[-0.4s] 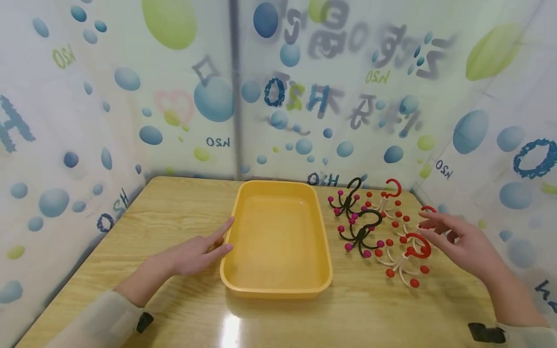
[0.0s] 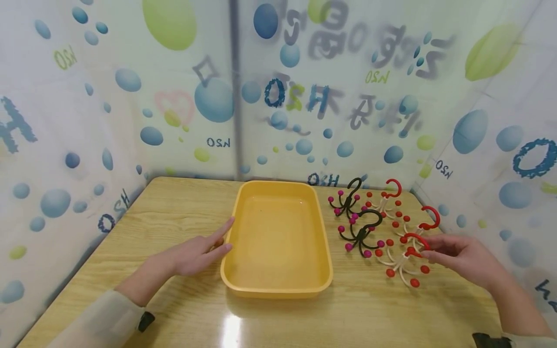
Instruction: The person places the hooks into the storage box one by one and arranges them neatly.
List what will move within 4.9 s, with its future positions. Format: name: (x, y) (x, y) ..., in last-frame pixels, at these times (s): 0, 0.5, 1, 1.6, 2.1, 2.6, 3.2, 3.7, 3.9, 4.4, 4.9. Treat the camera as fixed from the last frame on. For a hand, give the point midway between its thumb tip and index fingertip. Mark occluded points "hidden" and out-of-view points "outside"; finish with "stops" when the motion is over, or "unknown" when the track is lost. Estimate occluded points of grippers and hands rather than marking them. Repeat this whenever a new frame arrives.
red and white multi-prong hook: (405, 258) (405, 259) (410, 262) (400, 266) (361, 250) (325, 226) (289, 209) (272, 204) (267, 203) (262, 202) (262, 202)
right hand: (417, 248) (420, 248) (420, 246) (408, 245) (370, 230) (332, 205) (291, 188) (272, 184) (266, 182) (261, 181) (262, 182)

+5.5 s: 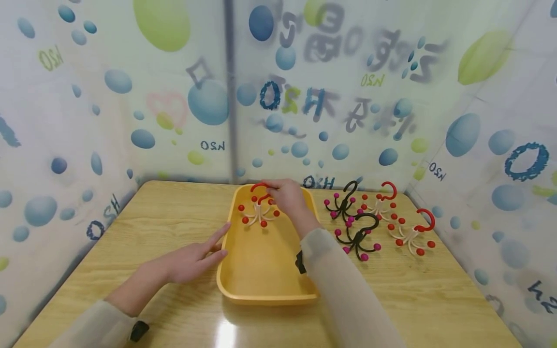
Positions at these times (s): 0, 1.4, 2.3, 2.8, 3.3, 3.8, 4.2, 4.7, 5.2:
black hook with pink tips: (359, 236) (359, 236) (362, 238) (361, 238) (362, 238) (361, 237) (360, 238) (359, 235) (347, 220)
right hand: (259, 186) (326, 193) (366, 216) (369, 218) (369, 218) (368, 218) (369, 219) (371, 215) (360, 198)

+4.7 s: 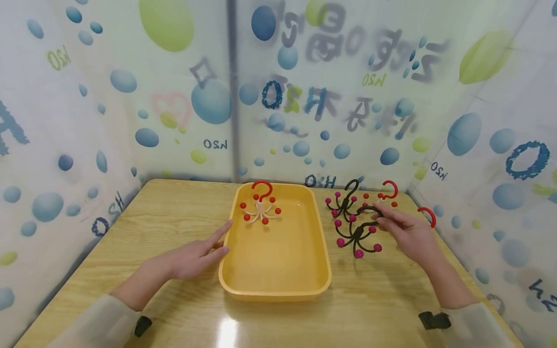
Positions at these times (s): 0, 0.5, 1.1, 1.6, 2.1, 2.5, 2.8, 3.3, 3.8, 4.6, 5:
black hook with pink tips: (359, 232) (347, 216) (307, 200) (292, 198) (292, 199) (291, 204) stops
right hand: (371, 213) (361, 196) (318, 178) (298, 177) (297, 180) (295, 184) (295, 185) (294, 188) (295, 189) (304, 184) (334, 183)

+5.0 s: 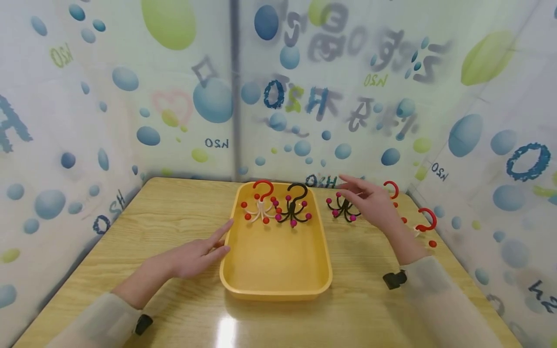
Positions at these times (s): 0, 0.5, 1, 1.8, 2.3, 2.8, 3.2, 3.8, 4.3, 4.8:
red and white multi-prong hook: (418, 231) (418, 231) (418, 231) (416, 232) (416, 232) (393, 228) (353, 215) (282, 212) (267, 219) (265, 221)
right hand: (335, 183) (402, 187) (424, 210) (426, 217) (429, 217) (411, 211) (366, 195) (288, 192) (265, 200) (262, 200)

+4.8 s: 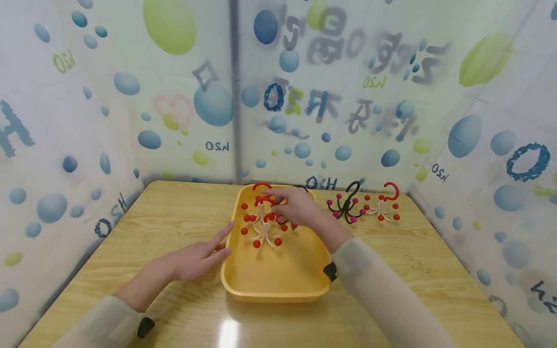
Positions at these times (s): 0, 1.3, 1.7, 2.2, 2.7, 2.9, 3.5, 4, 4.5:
red and white multi-prong hook: (381, 203) (381, 203) (381, 203) (381, 203) (384, 202) (383, 201) (383, 202) (395, 212) (385, 220)
right hand: (262, 202) (286, 206) (349, 218) (399, 199) (390, 189) (388, 189) (389, 188) (401, 196) (395, 207)

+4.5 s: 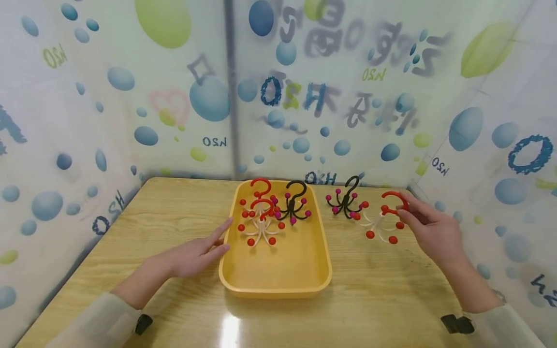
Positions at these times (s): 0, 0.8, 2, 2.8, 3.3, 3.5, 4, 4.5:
red and white multi-prong hook: (383, 216) (305, 217) (291, 226) stops
right hand: (394, 202) (315, 202) (296, 210) (299, 209) (342, 186) (357, 180) stops

